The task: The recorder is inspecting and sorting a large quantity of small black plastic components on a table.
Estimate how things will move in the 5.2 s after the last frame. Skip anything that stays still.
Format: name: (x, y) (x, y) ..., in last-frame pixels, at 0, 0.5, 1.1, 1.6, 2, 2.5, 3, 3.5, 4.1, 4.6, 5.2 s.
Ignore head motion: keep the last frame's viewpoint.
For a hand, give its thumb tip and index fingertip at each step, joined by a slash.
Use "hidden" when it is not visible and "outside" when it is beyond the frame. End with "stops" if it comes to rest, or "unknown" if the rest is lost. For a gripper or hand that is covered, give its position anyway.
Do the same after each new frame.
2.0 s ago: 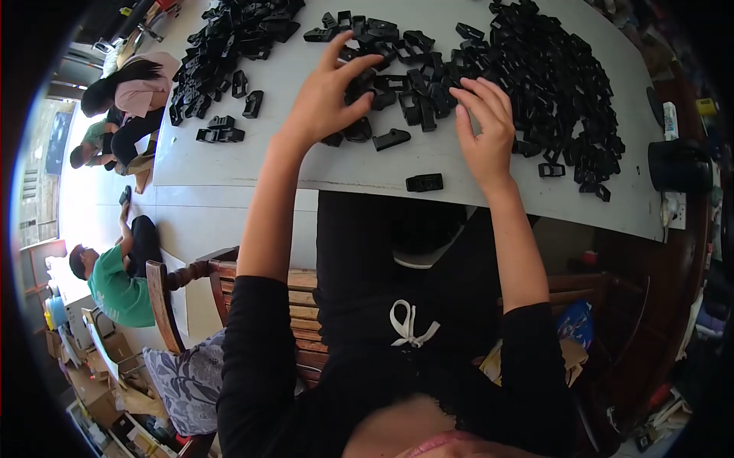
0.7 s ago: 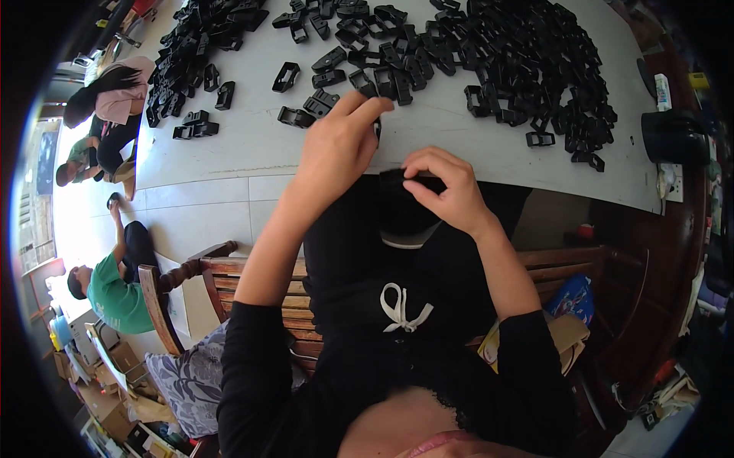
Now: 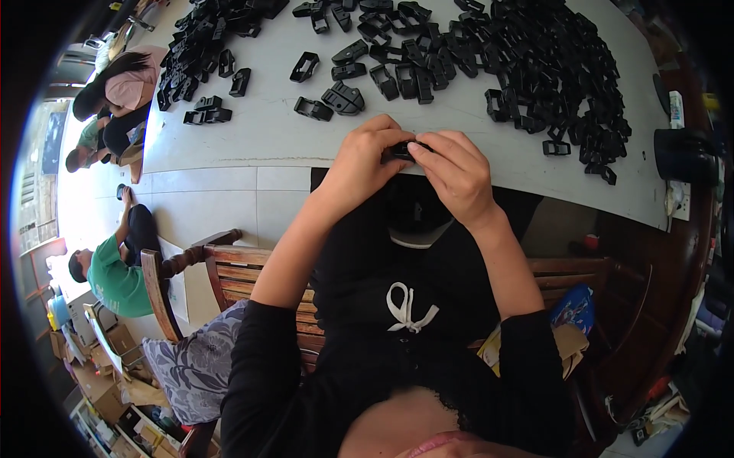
black plastic buckle housing: (313, 109) (313, 109) (316, 132) (352, 148) (364, 154) (375, 172) hidden hidden hidden hidden hidden
black plastic buckle housing: (338, 102) (338, 102) (338, 102) (338, 102) (338, 102) (338, 102) (347, 112) (305, 106) (281, 82) (287, 81) (287, 81)
left hand: (402, 164)/(411, 139) (407, 164)/(413, 139) (322, 144)/(322, 112) (358, 161)/(351, 124) (368, 166)/(368, 139) (380, 181)/(380, 158) (351, 128)/(346, 105) (318, 121)/(306, 101) (341, 83)/(336, 67) (432, 104)/(408, 105) (426, 101)/(411, 109)
right hand: (426, 156)/(417, 143) (438, 165)/(420, 150) (352, 70)/(336, 66) (377, 154)/(365, 139) (396, 167)/(380, 146) (419, 165)/(399, 152) (302, 67)/(291, 59) (340, 71)/(330, 53) (343, 38)/(326, 9) outside outside

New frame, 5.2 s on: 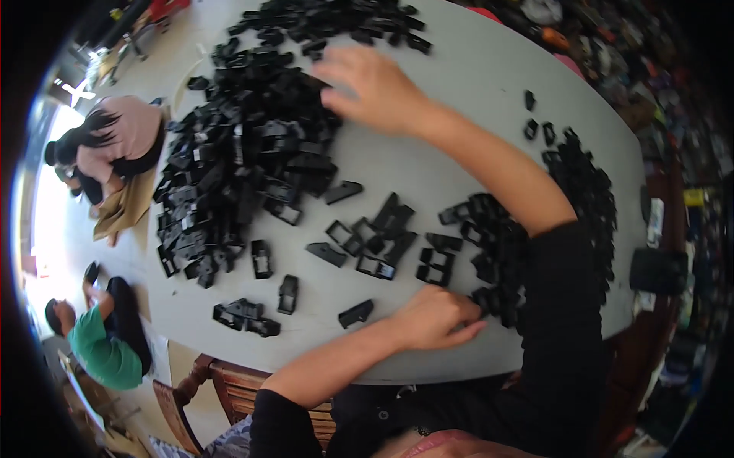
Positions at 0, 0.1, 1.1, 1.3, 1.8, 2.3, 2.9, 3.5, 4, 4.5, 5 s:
bunch of black plastic parts: (367, 21) (367, 21) (350, 20) (343, 23) (444, 135) hidden hidden hidden hidden hidden hidden
bunch of black plastic parts: hidden hidden hidden hidden (291, 17) (288, 23) (327, 66) (411, 193) hidden hidden hidden
bunch of black plastic parts: hidden hidden hidden hidden hidden hidden outside outside (342, 3) (365, 26) (429, 174)
left hand: (478, 327)/(462, 326) (480, 324)/(463, 323) (475, 329)/(466, 323) (473, 335)/(468, 326) (484, 317)/(474, 316) (492, 322)/(484, 319) (486, 320)/(483, 318) (477, 312)/(478, 309) (475, 296)/(485, 304) (469, 295)/(479, 301) (468, 319)/(471, 315)
right hand: (327, 102)/(318, 73) (409, 216)/(392, 187) (315, 6)/outside (313, 11)/outside (422, 142)/(413, 107) (282, 13)/(284, 8) (309, 60)/(304, 51) (429, 169)/(419, 156) (288, 14)/outside (330, 23)/(325, 20) (414, 195)/(388, 171)

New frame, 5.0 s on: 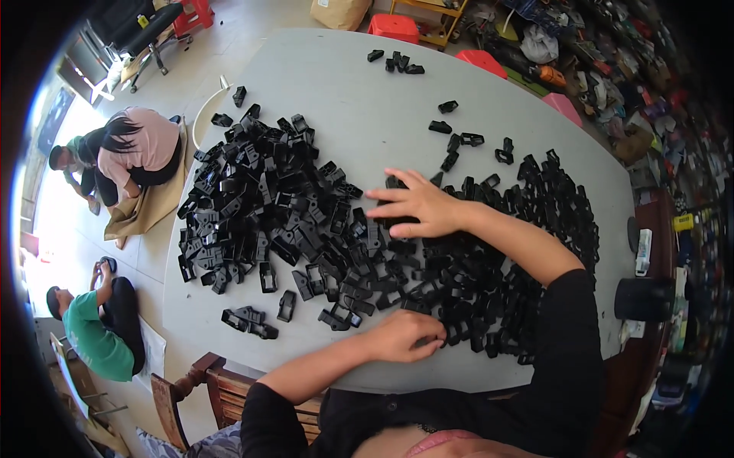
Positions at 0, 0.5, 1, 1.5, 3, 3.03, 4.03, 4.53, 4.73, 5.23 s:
bunch of black plastic parts: (397, 63) (394, 70) (442, 180) hidden hidden hidden hidden hidden hidden hidden
left hand: (437, 344)/(439, 341) (442, 350)/(441, 347) (440, 344)/(442, 340) (442, 348)/(444, 343) (436, 359)/(445, 356) (435, 361)/(446, 358) (442, 326)/(453, 291) (448, 357)/(459, 348) (446, 365)/(450, 357) (439, 364)/(453, 343)
right hand: (393, 236)/(372, 216) (359, 67)/(363, 57) (424, 189)/(409, 174) (483, 159)/(477, 146) (365, 213)/(357, 196) (373, 216)/(364, 196) (467, 327)/(481, 299) (472, 339)/(481, 326) (468, 334)/(474, 326) (454, 366)/(454, 363)

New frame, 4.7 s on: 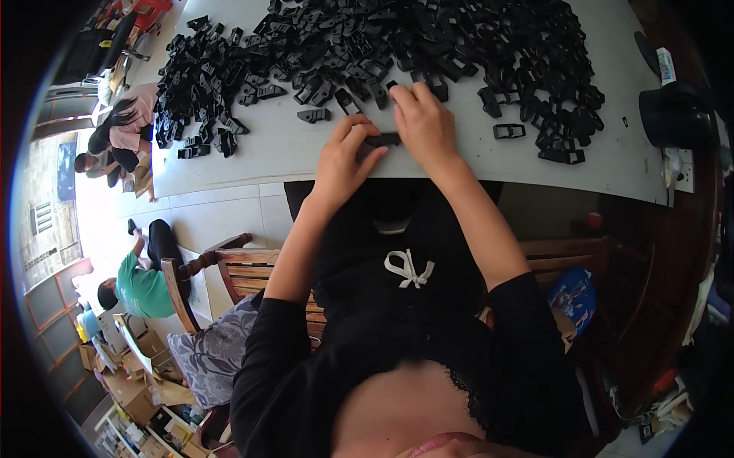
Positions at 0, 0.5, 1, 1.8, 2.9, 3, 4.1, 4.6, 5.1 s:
black plastic buckle housing: (382, 140) (369, 137) (374, 173) hidden hidden hidden hidden hidden hidden
black plastic buckle housing: (313, 114) (313, 114) (313, 114) (325, 153) hidden hidden hidden hidden hidden
black plastic buckle housing: (347, 103) (347, 103) (347, 103) (347, 103) (349, 124) (347, 127) (336, 142) hidden hidden
left hand: (380, 149)/(377, 134) (375, 151)/(368, 112) (368, 178)/(365, 154) (341, 158)/(324, 133) (346, 129)/(348, 105) (346, 133)/(347, 109) (347, 151)/(346, 131) (387, 95)/(369, 90) (352, 144)/(343, 138)
right hand: (398, 108)/(396, 92) (385, 145)/(374, 135) (371, 100)/(372, 88) (351, 153)/(337, 138) (359, 77)/(360, 71) (357, 82)/(356, 75) (357, 149)/(342, 139) (407, 71)/(395, 59) (386, 93)/(388, 73)

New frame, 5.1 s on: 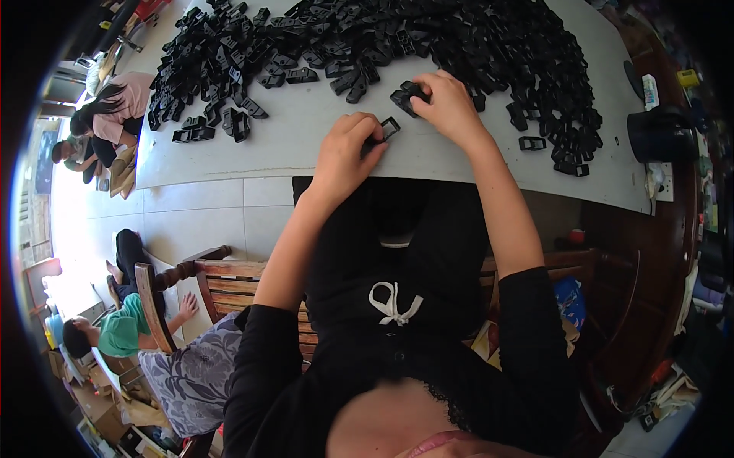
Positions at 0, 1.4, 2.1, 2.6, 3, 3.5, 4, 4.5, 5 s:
black plastic buckle housing: (383, 132) (377, 150) hidden hidden hidden hidden hidden hidden hidden
black plastic buckle housing: (406, 101) (405, 110) (371, 131) (360, 134) (359, 134) (352, 156) stops
black plastic buckle housing: hidden hidden (356, 91) (356, 91) (356, 91) (325, 104) (353, 120) (351, 123) (375, 126)
black plastic buckle housing: hidden hidden hidden hidden hidden hidden (302, 75) (302, 75) (314, 95)
black plastic buckle housing: hidden hidden hidden hidden hidden hidden (338, 69) (338, 69) (331, 83)
left hand: (381, 145)/(375, 137) (379, 161)/(380, 121) (373, 144)/(366, 124) (374, 145)/(368, 125) (356, 129)/(354, 109) (335, 106)/(328, 91) (367, 131)/(359, 89) (364, 132)/(360, 92) (307, 93)/(311, 86)
right hand: (415, 99)/(418, 80) (390, 163)/(389, 132) (371, 75)/(371, 60) (394, 138)/(377, 122) (405, 151)/(378, 132) (372, 106)/(370, 99) (375, 119)/(369, 105) (384, 133)/(371, 121) (349, 90)/(346, 75)

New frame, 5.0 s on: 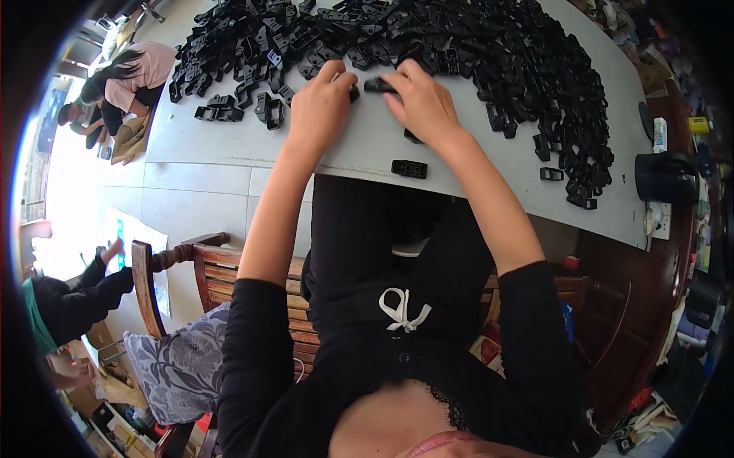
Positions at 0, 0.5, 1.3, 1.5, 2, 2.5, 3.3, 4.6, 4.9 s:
black plastic buckle housing: (352, 93) (374, 109) (377, 112) (374, 111) (381, 95) (381, 95) (392, 118) (398, 144) (398, 144)
black plastic buckle housing: (380, 85) (397, 126) (397, 126) (402, 125) (411, 122) (405, 125) (421, 130) (436, 131) (436, 131)
small black plastic insert: hidden hidden hidden hidden (447, 62) (425, 109) hidden hidden hidden
black plastic buckle piece: hidden hidden hidden hidden hidden hidden hidden (415, 74) (429, 101)
left hand: (344, 89)/(349, 82) (373, 119)/(380, 84) (381, 122)/(379, 85) (379, 114)/(380, 82) (406, 136)/(406, 120) (405, 126)/(399, 115) (393, 124)/(393, 109) (394, 74)/(416, 56) (377, 45)/(394, 25)
right hand: (387, 93)/(386, 78) (429, 98)/(426, 87) (391, 121)/(381, 104) (390, 124)/(385, 106) (442, 70)/(444, 56) (430, 118)/(425, 96) (430, 128)/(424, 116) (409, 83)/(413, 64) (437, 71)/(439, 62)

